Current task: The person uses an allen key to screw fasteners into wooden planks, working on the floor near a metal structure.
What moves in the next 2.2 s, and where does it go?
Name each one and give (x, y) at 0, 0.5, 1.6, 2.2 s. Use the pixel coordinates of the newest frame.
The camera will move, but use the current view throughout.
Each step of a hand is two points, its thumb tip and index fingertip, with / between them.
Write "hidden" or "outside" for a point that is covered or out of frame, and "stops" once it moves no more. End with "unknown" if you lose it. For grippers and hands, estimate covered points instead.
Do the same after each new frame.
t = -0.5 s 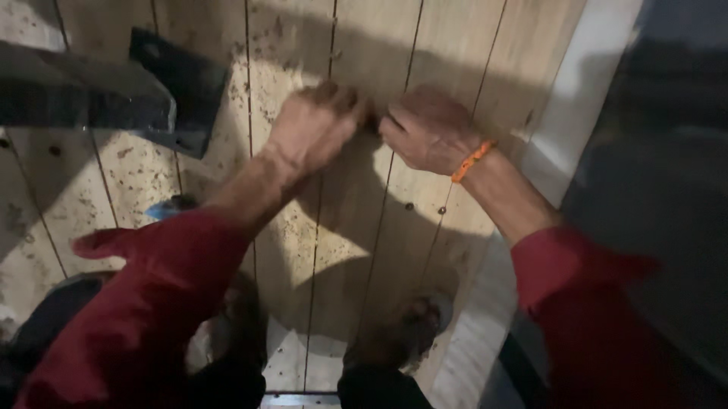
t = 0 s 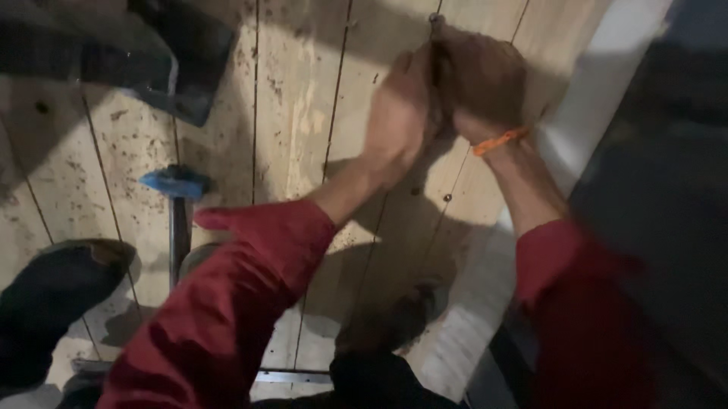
dark metal allen key: (437, 62) (455, 118) (538, 117) (572, 85)
left hand: (431, 93)/(432, 61) (461, 135)/(435, 103) (515, 144)/(522, 122) (537, 129)/(521, 117)
right hand: (445, 71)/(441, 52) (465, 64)/(428, 57) (536, 134)/(565, 106) (551, 117)/(551, 103)

